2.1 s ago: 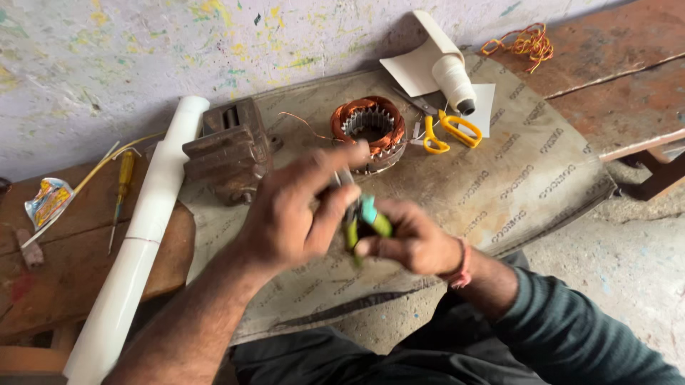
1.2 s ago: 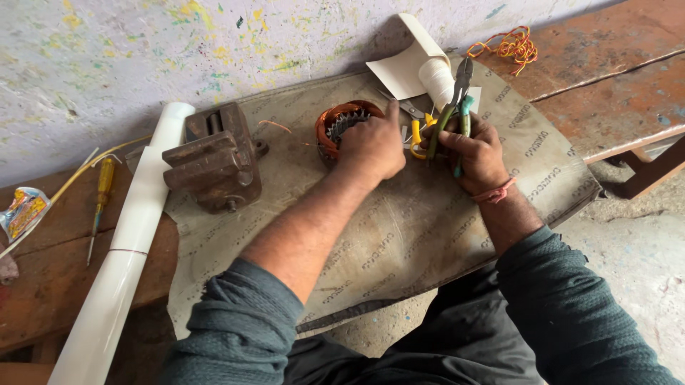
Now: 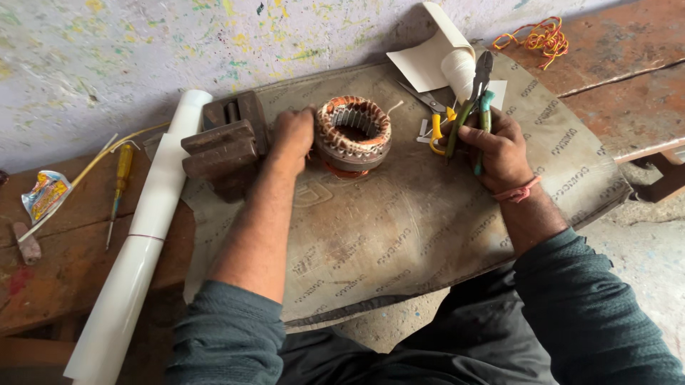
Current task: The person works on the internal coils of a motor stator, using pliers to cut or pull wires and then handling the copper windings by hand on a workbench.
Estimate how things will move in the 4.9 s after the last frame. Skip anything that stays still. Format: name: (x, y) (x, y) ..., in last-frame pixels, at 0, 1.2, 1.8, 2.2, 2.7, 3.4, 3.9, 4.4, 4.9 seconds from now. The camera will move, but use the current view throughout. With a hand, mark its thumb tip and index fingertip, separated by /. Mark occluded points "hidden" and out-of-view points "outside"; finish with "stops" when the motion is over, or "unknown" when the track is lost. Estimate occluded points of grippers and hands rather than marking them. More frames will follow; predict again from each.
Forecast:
green-handled cutting pliers: (475, 107) (481, 103) (464, 114) (479, 119) (395, 228) (374, 209) (381, 208) (374, 202) (370, 198)
left hand: (314, 105)/(317, 118) (366, 94)/(378, 86) (361, 163)/(338, 136) (347, 159)/(345, 132) (339, 159)/(338, 155) (338, 160)/(334, 157) (336, 156)/(336, 147) (338, 153)/(334, 156) (334, 144)/(336, 169)
right hand: (465, 133)/(461, 117) (476, 129)/(464, 110) (449, 160)/(460, 114) (454, 151)/(469, 136) (397, 272)/(401, 249) (398, 226)/(378, 219) (403, 230)/(386, 221) (400, 219)/(380, 215) (395, 214)/(366, 207)

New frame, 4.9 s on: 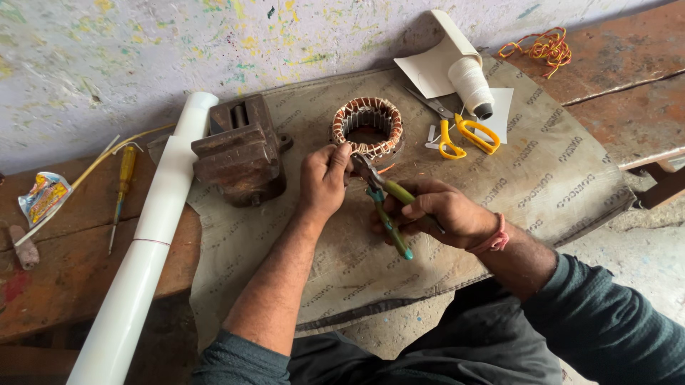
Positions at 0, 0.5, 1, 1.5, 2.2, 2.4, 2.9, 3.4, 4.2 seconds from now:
left hand: (347, 146)/(348, 171) (349, 149)/(351, 172) (353, 149)/(354, 167) (354, 150)/(354, 163) (354, 156)/(351, 155) (347, 153)/(343, 158) (351, 153)/(345, 170) (354, 153)/(349, 168) (352, 151)/(347, 155)
right hand: (411, 215)/(381, 207) (408, 208)/(383, 207) (384, 200)/(377, 206) (379, 214)/(383, 209) (378, 205)/(372, 214) (379, 204)/(368, 214) (381, 205)/(368, 210) (378, 197)/(378, 209) (381, 203)/(372, 213)

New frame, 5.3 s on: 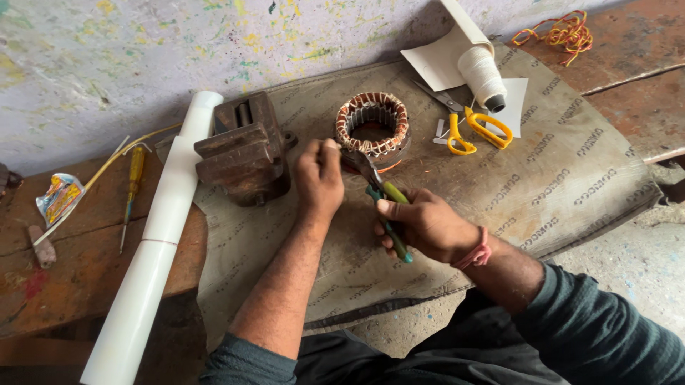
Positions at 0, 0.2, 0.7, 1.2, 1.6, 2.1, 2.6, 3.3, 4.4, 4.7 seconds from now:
motor stator with copper windings: (372, 129) (372, 129) (372, 129) (372, 129) (372, 129) (376, 134) (373, 139) stops
green-handled cutting pliers: (383, 197) (370, 225) (417, 223) (476, 156) (429, 70) (408, 82) (396, 90) (395, 90) (407, 64) (405, 76)
left hand: (334, 145)/(338, 161) (309, 149)/(290, 129) (362, 213)/(381, 186) (429, 190)/(419, 160) (375, 95)/(359, 68) (384, 108)/(354, 99) (386, 107)/(342, 81) (385, 109)/(336, 72) (389, 114)/(341, 74) (389, 114)/(339, 71)
right hand: (380, 202)/(381, 211) (378, 235)/(364, 239) (439, 223)/(394, 223) (419, 184)/(410, 171) (443, 78)/(439, 88) (423, 90)/(416, 73) (425, 89)/(419, 79) (422, 85)/(416, 76) (423, 81)/(416, 70) (426, 77)/(421, 63)

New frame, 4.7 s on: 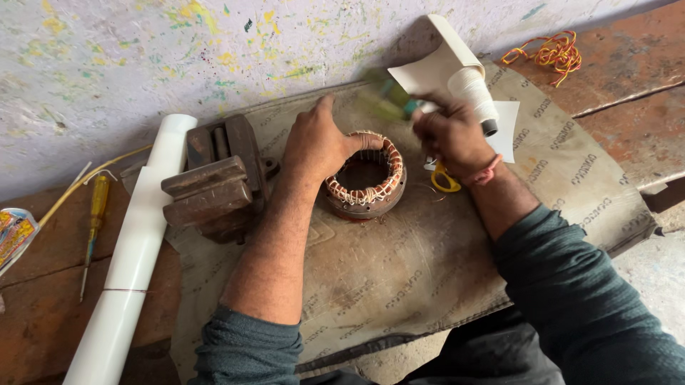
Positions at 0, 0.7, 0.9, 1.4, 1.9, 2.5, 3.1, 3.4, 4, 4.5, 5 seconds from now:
green-handled cutting pliers: (398, 103) (400, 102) (402, 94) (409, 95) (402, 99) (381, 122) (384, 122) (400, 94) (380, 122) (383, 122) (400, 99)
left hand: (381, 144)/(325, 94) (380, 148)/(327, 100) (378, 148)/(327, 102) (358, 162)/(313, 150) (355, 149)/(367, 127) (379, 144)/(325, 81) (380, 144)/(317, 79) (379, 143)/(312, 84) (377, 139)/(310, 81) (377, 142)/(305, 86) (351, 140)/(307, 110)
right hand: (422, 105)/(415, 88) (421, 108)/(416, 93) (418, 111)/(411, 100) (425, 110)/(424, 92) (424, 113)/(420, 97) (412, 121)/(405, 108) (411, 125)/(405, 113) (420, 114)/(413, 104) (409, 132)/(404, 120) (406, 135)/(397, 119) (422, 113)/(420, 96)

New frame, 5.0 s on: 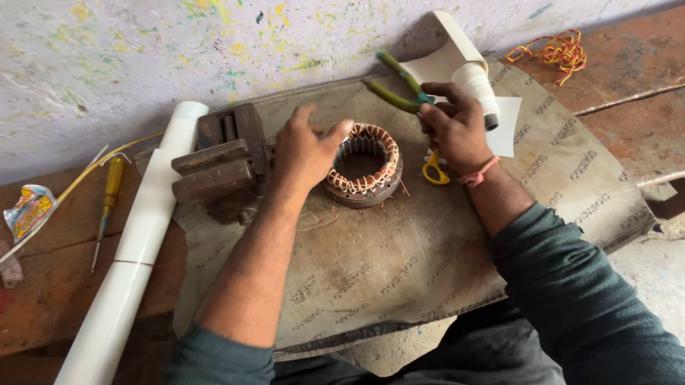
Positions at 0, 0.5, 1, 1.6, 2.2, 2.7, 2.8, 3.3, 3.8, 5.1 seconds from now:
left hand: (356, 127)/(315, 99) (349, 154)/(340, 135) (382, 136)/(347, 102) (380, 135)/(314, 88) (370, 144)/(326, 108) (365, 149)/(347, 130) (371, 136)/(343, 140) (375, 136)/(325, 115) (372, 140)/(321, 119) (314, 129)/(333, 141)
right hand: (426, 105)/(425, 89) (419, 111)/(418, 92) (426, 102)/(420, 90) (427, 93)/(420, 85) (427, 105)/(421, 93) (432, 100)/(426, 89) (435, 93)/(430, 82) (420, 104)/(417, 97) (420, 108)/(417, 96) (431, 103)/(422, 98)

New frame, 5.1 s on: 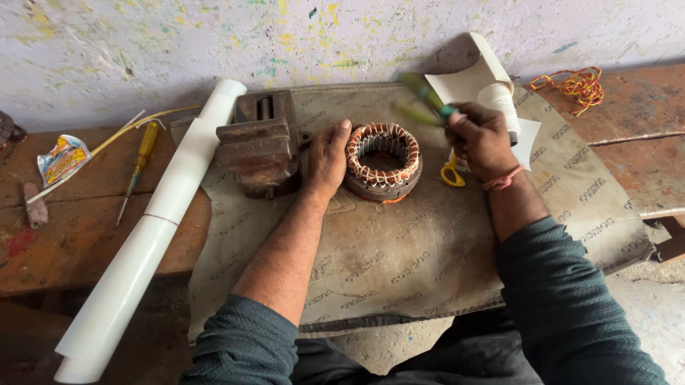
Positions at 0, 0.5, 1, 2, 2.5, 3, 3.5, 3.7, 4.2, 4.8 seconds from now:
motor stator with copper windings: (383, 161) (381, 162) (379, 164) (383, 164) (382, 161) (382, 165) (383, 165) (383, 165) (383, 161) (367, 158)
green-handled cutting pliers: (430, 107) (416, 113) (406, 133) stops
left hand: (344, 123)/(358, 138) (346, 125)/(357, 124) (364, 130)/(354, 133) (344, 137)/(341, 130) (347, 137)/(347, 139) (345, 132)/(344, 144) (340, 135)/(341, 143) (348, 148)/(347, 134) (421, 208)/(395, 169) (373, 109)/(366, 129)
right hand: (454, 113)/(446, 108) (436, 125)/(434, 109) (426, 143)/(428, 135) (429, 140)/(431, 137) (426, 139)/(430, 136) (425, 132)/(428, 131) (428, 131)/(429, 129) (429, 131)/(430, 131) (429, 133)/(430, 131) (432, 136)/(434, 134)

